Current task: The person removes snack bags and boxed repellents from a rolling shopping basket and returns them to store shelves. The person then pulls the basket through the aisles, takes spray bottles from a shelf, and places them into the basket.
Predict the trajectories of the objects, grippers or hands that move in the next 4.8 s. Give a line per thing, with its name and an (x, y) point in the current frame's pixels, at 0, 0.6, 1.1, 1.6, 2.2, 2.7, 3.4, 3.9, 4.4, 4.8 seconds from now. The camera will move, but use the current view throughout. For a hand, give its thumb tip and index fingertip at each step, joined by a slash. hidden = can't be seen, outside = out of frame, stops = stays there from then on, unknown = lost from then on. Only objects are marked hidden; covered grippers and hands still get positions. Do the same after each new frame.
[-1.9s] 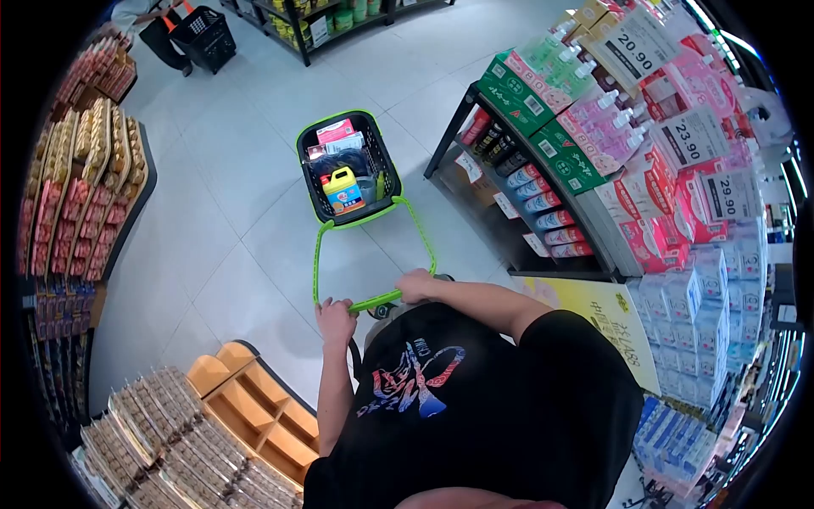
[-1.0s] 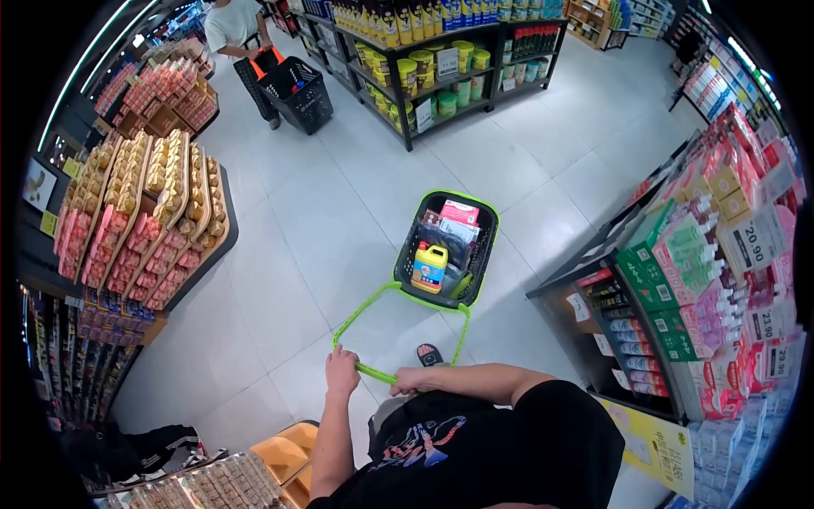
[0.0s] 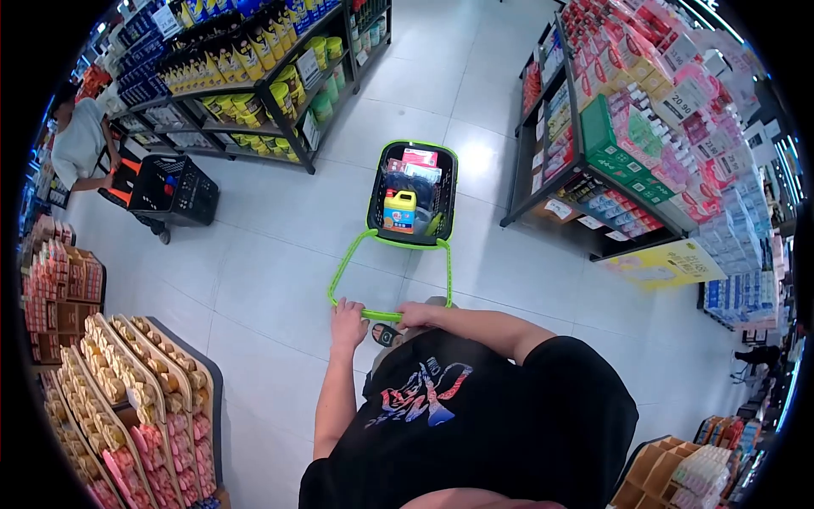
black rolling shopping basket with green handle: (412, 196) (411, 163) (428, 127) (432, 109) (433, 83) (433, 86) (448, 88) (466, 94) (447, 84) (437, 82)
left hand: (365, 320)/(362, 310) (358, 285)/(344, 276) (366, 224)/(351, 219) (373, 191)/(359, 187) (384, 144)/(372, 146) (388, 151)/(379, 155) (402, 152)/(396, 154) (396, 146)/(389, 148) (396, 147)/(391, 148) (387, 143)/(385, 141)
right hand: (398, 330)/(400, 325) (379, 292)/(385, 285) (386, 234)/(391, 231) (393, 205)/(397, 205) (404, 167)/(408, 167) (416, 160)/(419, 164) (434, 165)/(436, 167) (425, 159)/(426, 163) (425, 159)/(424, 163) unknown

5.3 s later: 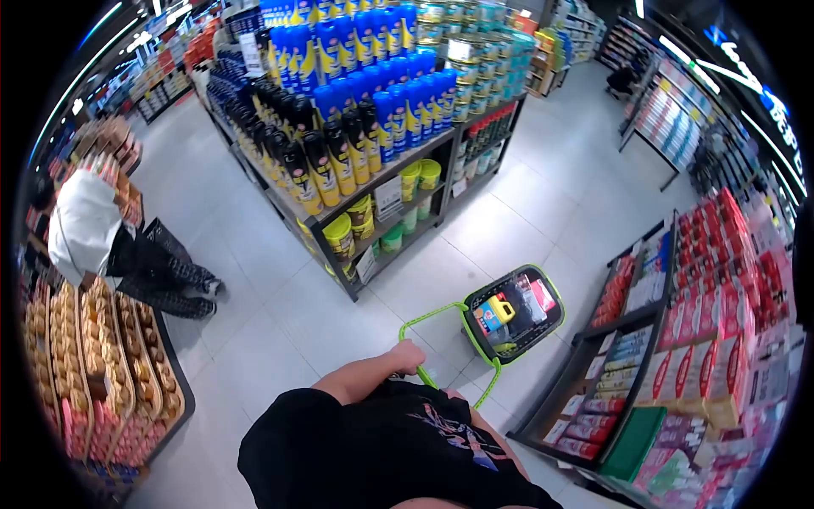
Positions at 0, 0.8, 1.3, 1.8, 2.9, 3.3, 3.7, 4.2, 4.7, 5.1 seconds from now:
black rolling shopping basket with green handle: (513, 314) (518, 317) (520, 314) (526, 292) (577, 233) (575, 209) (584, 191) (596, 168) (602, 159) (611, 164)
left hand: (410, 368)/(411, 364) (416, 376)/(414, 368) (418, 377)/(417, 366) (419, 352)/(420, 349) (504, 211)/(512, 197) (487, 179)/(488, 171) (520, 158)/(517, 162) (569, 136)/(566, 143) (575, 123)/(572, 126) (589, 124)/(587, 127)

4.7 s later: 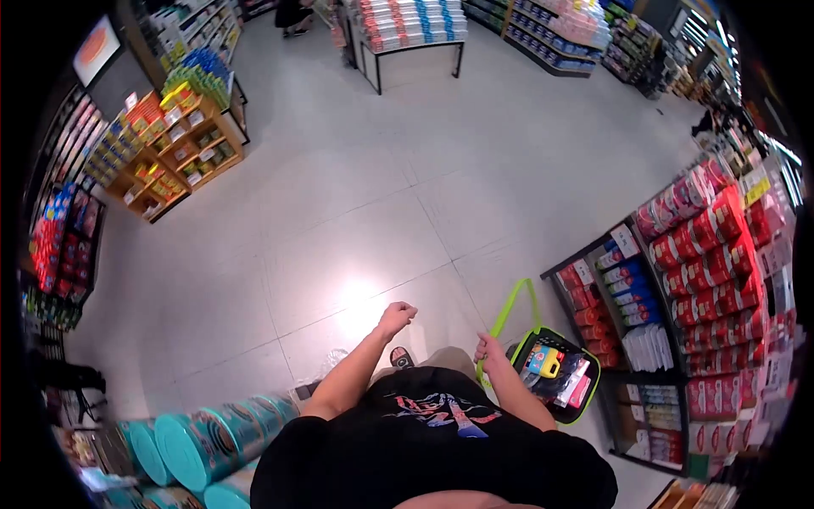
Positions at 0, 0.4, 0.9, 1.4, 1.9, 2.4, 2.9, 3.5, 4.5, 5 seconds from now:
black rolling shopping basket with green handle: (555, 374) (557, 334) (565, 279) (543, 225) (516, 195) (461, 170) (412, 134) (382, 109) (329, 108) (296, 119)
left hand: (415, 310)/(414, 312) (414, 244)/(413, 248) (467, 87)/(469, 84) outside outside outside outside (358, 88)/(368, 96) (309, 98)/(316, 101) (261, 134)/(267, 128)
right hand: (479, 332)/(485, 343) (477, 292)/(481, 300) (516, 242)/(517, 246) (479, 206)/(478, 210) (435, 159)/(430, 174) (392, 130)/(393, 142) (370, 112)/(370, 120) (349, 101)/(350, 105) (300, 106)/(300, 108) (235, 126)/(231, 132)

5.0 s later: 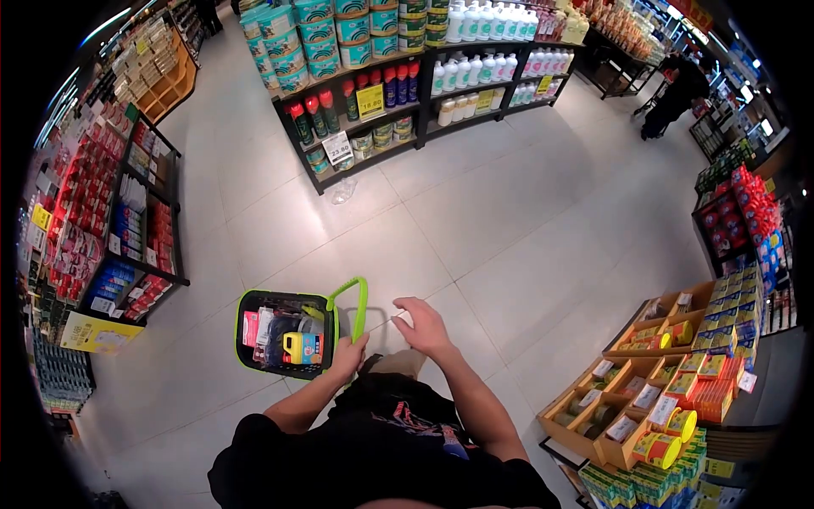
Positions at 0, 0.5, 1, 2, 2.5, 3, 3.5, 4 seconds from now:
black rolling shopping basket with green handle: (286, 335) (331, 281) (366, 261) (410, 181) (428, 147) (449, 146) (478, 142) (489, 147)
left hand: (367, 334)/(363, 350) (389, 243)/(387, 253) (412, 246)/(413, 252) (469, 167)/(469, 171) (469, 130)/(468, 135) (486, 138)/(487, 141) (523, 126)/(518, 139) (538, 138)/(537, 144)
right hand: (397, 319)/(399, 303) (665, 165)/(687, 125) (729, 129)/(723, 99) (649, 32)/(638, 23) (638, 18)/(628, 12) (649, 29)/(642, 25) (632, 23)/(628, 23) (633, 23)/(625, 22)

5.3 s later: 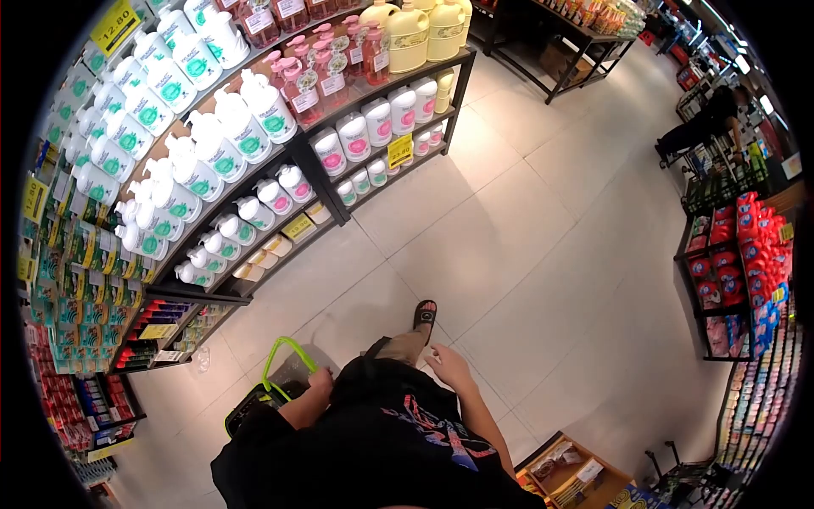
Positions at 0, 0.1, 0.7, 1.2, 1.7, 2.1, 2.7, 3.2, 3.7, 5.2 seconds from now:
black rolling shopping basket with green handle: (258, 410) (263, 397) (314, 312) (386, 249) (441, 195) (478, 141) (501, 137) (536, 128) (555, 104) (552, 59)
left hand: (330, 368)/(330, 372) (332, 350)/(334, 355) (372, 264)/(374, 271) (419, 217)/(422, 222) (493, 179)/(496, 184) (537, 145)/(539, 150) (551, 144)/(551, 148) (570, 139)/(571, 143) (573, 101)/(573, 109) (552, 57)/(556, 59)
right hand: (427, 358)/(434, 346) (457, 343)/(462, 337) (516, 323)/(515, 326) (576, 233)/(572, 235) (579, 179)/(576, 184) (586, 149)/(584, 153) (582, 114)/(580, 118) (603, 114)/(602, 117) (590, 96)/(589, 100) (539, 40)/(537, 43)

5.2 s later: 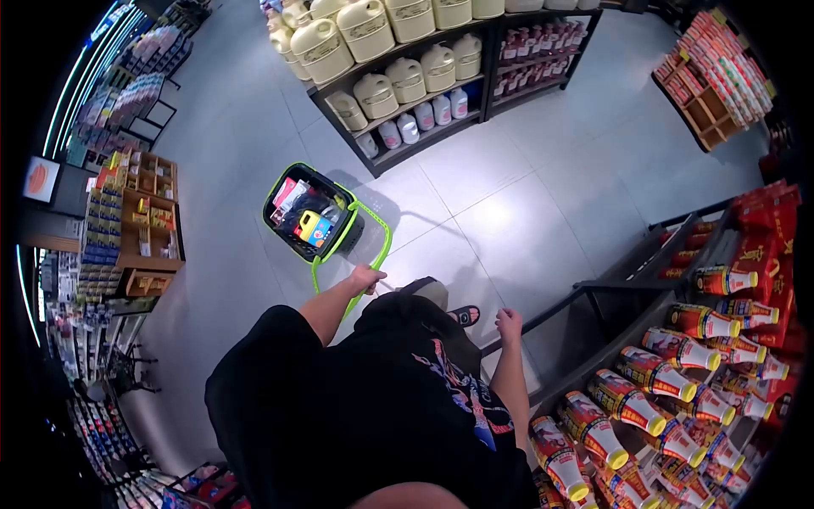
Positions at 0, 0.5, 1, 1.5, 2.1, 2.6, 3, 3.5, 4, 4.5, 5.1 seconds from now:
black rolling shopping basket with green handle: (309, 214) (323, 201) (333, 190) (371, 173) (446, 150) (472, 130) (497, 104) (535, 88) (586, 88) (605, 95) (637, 75)
left hand: (386, 273)/(378, 279) (419, 264)/(404, 270) (463, 231)/(457, 243) (497, 189)/(493, 198) (531, 146)/(530, 155) (553, 124)/(554, 129) (561, 113)/(561, 115) (575, 102)/(577, 104) (610, 108)/(612, 110) (638, 113)/(635, 116) (653, 86)/(655, 89)
right hand: (500, 310)/(500, 308) (500, 300)/(497, 302) (568, 281)/(565, 283) (584, 209)/(582, 214) (628, 221)/(625, 215) (633, 154)/(630, 159) (650, 144)/(647, 147) (653, 134)/(650, 137) (680, 139)/(677, 142) (678, 122)/(675, 125) (696, 116)/(694, 118)

